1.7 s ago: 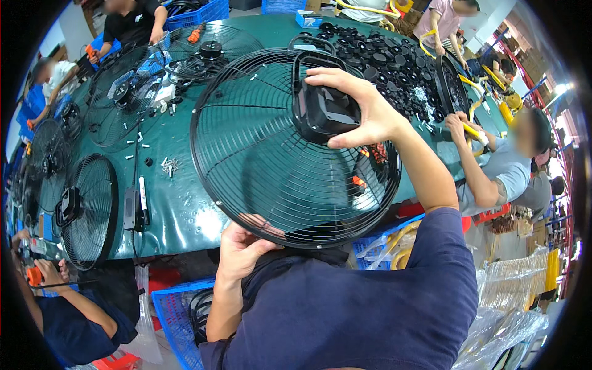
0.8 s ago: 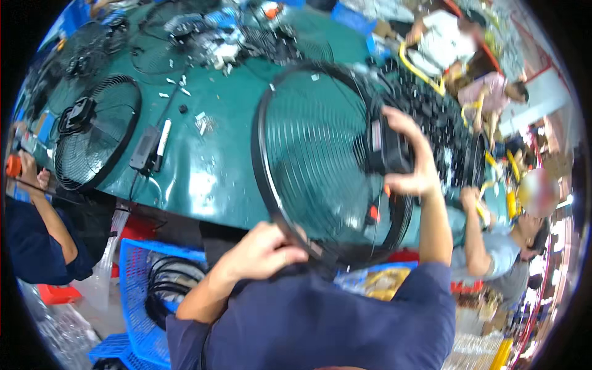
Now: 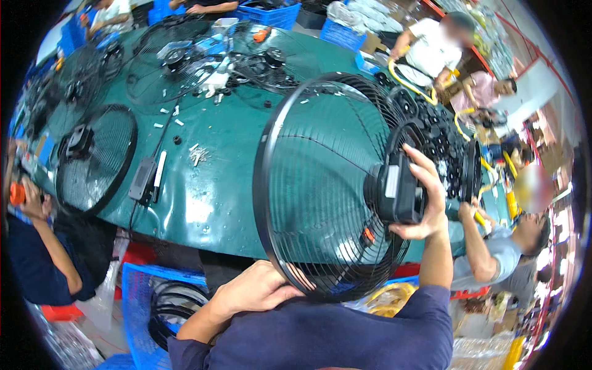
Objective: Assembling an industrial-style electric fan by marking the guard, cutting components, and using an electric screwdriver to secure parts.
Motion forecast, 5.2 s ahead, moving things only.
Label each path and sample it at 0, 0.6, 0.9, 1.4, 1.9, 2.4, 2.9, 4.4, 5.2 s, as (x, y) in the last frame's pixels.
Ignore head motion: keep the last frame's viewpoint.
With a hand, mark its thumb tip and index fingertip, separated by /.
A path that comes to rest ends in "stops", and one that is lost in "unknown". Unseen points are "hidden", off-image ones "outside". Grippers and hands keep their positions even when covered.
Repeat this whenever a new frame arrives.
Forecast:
black wire fan guard with motor housing and fitted rim: (338, 187) (419, 154) (411, 141) (396, 167) stops
black plastic rim ring: hidden hidden hidden hidden (186, 332) (160, 337) (138, 342) (312, 164) (330, 157)
left hand: (298, 291)/(307, 282) (271, 227)/(268, 226) (268, 224)/(263, 225) (231, 242)/(229, 241) (199, 312)/(198, 315) (169, 327)/(165, 325) (205, 317)/(186, 311) (181, 212)/(178, 189) (254, 193)/(225, 115)
right hand: (393, 223)/(410, 165) (420, 137)/(431, 124) (410, 121)/(424, 114) (362, 106)/(359, 97) (308, 170)/(301, 157) (281, 212)/(269, 199) (206, 347)/(151, 305) (409, 148)/(401, 127) (437, 169)/(431, 150)

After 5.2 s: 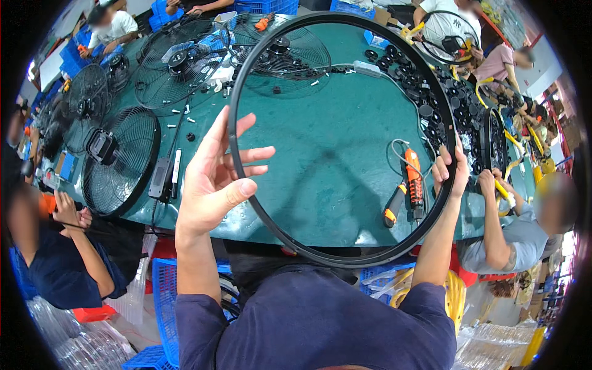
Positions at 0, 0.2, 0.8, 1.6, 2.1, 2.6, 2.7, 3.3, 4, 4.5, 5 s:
black plastic rim ring: (342, 139) (355, 140) (345, 118) (344, 117) (293, 193) (308, 193) (312, 193) (313, 191) (308, 193) (307, 191) (305, 189)
black wire fan guard with motor housing and handle: (282, 54) (282, 54) (282, 54) (282, 54) (282, 54) (282, 54) (282, 54) (282, 54) (282, 54) (282, 54) (264, 43)
orange and black utility knife: (395, 204) (395, 204) (395, 204) (395, 204) (395, 204) (413, 189) (417, 184) (420, 191) (315, 125) (227, 117) (227, 117)
left hand: (259, 181)/(229, 107) (288, 222)/(245, 103) (228, 73)/(236, 67) (203, 65)/(221, 78) (190, 166)/(190, 156) (213, 175)/(213, 164) (218, 177)/(216, 166) (234, 181)/(232, 170) (239, 181)/(236, 170) stops
right hand: (459, 148)/(452, 127) (453, 150)/(445, 130) (457, 137)/(446, 124) (455, 125)/(437, 143) (391, 198)/(404, 188) (407, 195)/(421, 178) (411, 191)/(423, 176) (431, 192)/(424, 195) (325, 126)/(316, 125) (252, 78)/(261, 55) (292, 52)/(298, 54)

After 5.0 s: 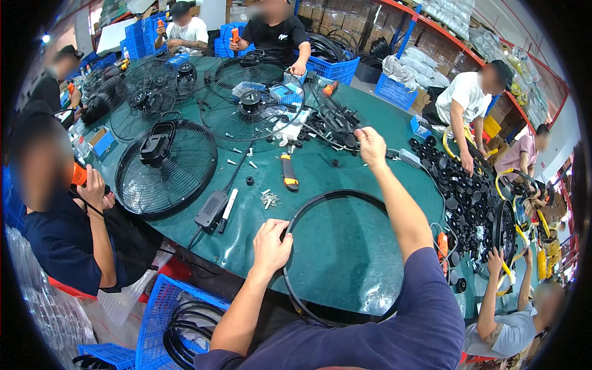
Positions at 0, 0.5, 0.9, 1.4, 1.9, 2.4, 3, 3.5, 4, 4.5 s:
black wire fan guard with motor housing and handle: (333, 113) (419, 119) (419, 141) (386, 206) (371, 215) (389, 255) (359, 259) (359, 259) (347, 257) (343, 255)
left hand: (289, 234)/(287, 225) (289, 230)/(286, 218) (271, 198)/(310, 163) (291, 298)/(321, 239) (321, 299)/(332, 231) (297, 245)/(302, 238) (295, 240)/(293, 231) (293, 239)/(294, 232) (286, 239)/(287, 231) (280, 228)/(279, 222)
right hand: (357, 130)/(360, 133) (473, 145)/(462, 146) (520, 214)/(512, 217) (492, 180)/(482, 175) (433, 281)/(472, 194) (418, 274)/(422, 212) (383, 271)/(374, 223) (379, 272)/(376, 222) (435, 266)/(437, 260) (422, 249)/(422, 242)

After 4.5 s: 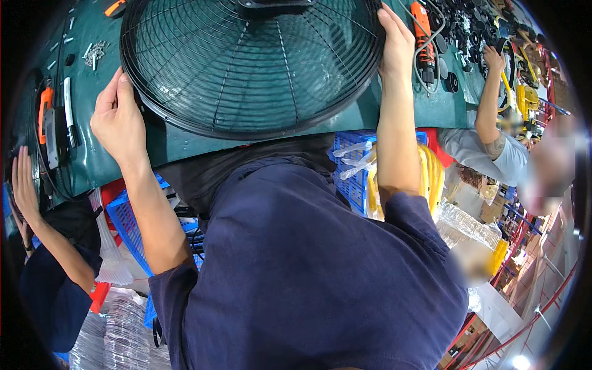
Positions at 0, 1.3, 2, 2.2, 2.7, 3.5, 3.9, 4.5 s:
black plastic rim ring: (252, 51) (250, 41) (257, 26) (255, 24) stops
black wire fan guard with motor housing and handle: (252, 44) (249, 34) (259, 20) (258, 18) stops
orange corded electric screwdriver: (423, 39) (423, 39) (426, 35) (426, 34) (453, 49) (507, 98) (460, 79) (405, 103)
small silver screw: hidden hidden hidden hidden (99, 62) (66, 73) hidden hidden
left hand: (126, 73)/(125, 64) (117, 73)/(115, 66) (128, 72)/(125, 64) (129, 72)/(125, 63) (99, 65)/(92, 69) (58, 79)/(59, 81) (82, 62)/(84, 53) (442, 144)/(429, 94)
right hand: (390, 17)/(386, 8) (384, 10)/(384, 4) (421, 48)/(433, 42) (417, 50)/(430, 38) (456, 83)/(482, 48) (501, 126)/(515, 85) (475, 119)/(477, 70) (461, 128)/(455, 93)

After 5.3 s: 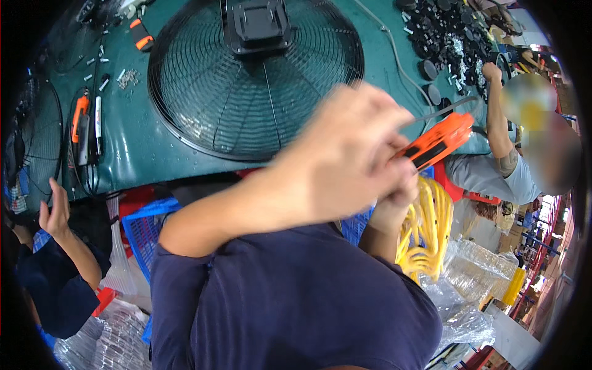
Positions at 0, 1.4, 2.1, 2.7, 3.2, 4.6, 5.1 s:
black plastic rim ring: (256, 69) (257, 79) (253, 89) stops
black wire fan guard with motor housing and handle: (256, 63) (258, 74) (254, 84) stops
orange corded electric screwdriver: (427, 148) (394, 101) (450, 135) (443, 159) (390, 181) (370, 171) (344, 154)
small silver screw: hidden hidden hidden (207, 164) (277, 180) (292, 158) (269, 156)
left hand: (394, 155)/(393, 112) (159, 94)/(144, 82) (132, 93)/(127, 91) (197, 157)/(200, 153) (263, 169)/(275, 181) (276, 155)/(299, 179) (283, 170)/(296, 184)
right hand: (412, 175)/(387, 128) (396, 91)/(378, 69) (454, 139)/(459, 104) (506, 192)/(463, 121) (456, 239)/(423, 164) (409, 233)/(353, 144) (382, 234)/(294, 122)

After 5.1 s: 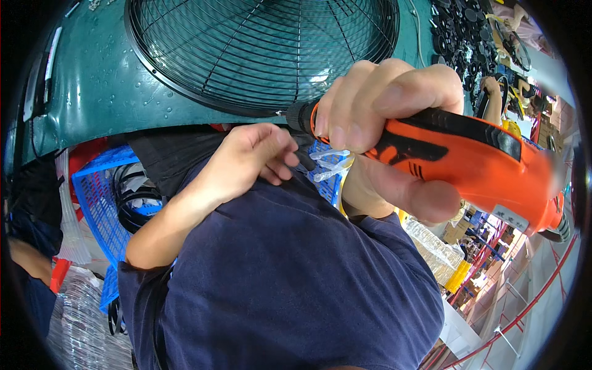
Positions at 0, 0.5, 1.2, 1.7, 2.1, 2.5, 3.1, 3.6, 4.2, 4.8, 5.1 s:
black plastic rim ring: (262, 30) (262, 30) (262, 30) (262, 30) (262, 30) (275, 26) (270, 23) stops
black wire fan guard with motor housing and handle: (263, 24) (263, 24) (263, 24) (263, 24) (263, 24) (279, 21) (273, 17) stops
orange corded electric screwdriver: (435, 159) (418, 150) (412, 154) (419, 200) (440, 124) (400, 107) (423, 116) (436, 160) (414, 164) (411, 163) (413, 178)
small silver screw: hidden hidden hidden hidden hidden hidden hidden (88, 43) (244, 129) (248, 134) (255, 115)
left hand: (281, 130)/(290, 148) (236, 113)/(239, 31) unknown
right hand: (445, 252)/(401, 99) (438, 238)/(397, 92) (422, 243)/(389, 132) (389, 253)/(341, 179) (481, 134)/(447, 98) (418, 92)/(390, 81) (450, 114)/(427, 89) (459, 185)/(441, 127) (469, 228)/(475, 151) (457, 228)/(462, 154) (438, 245)/(446, 164)

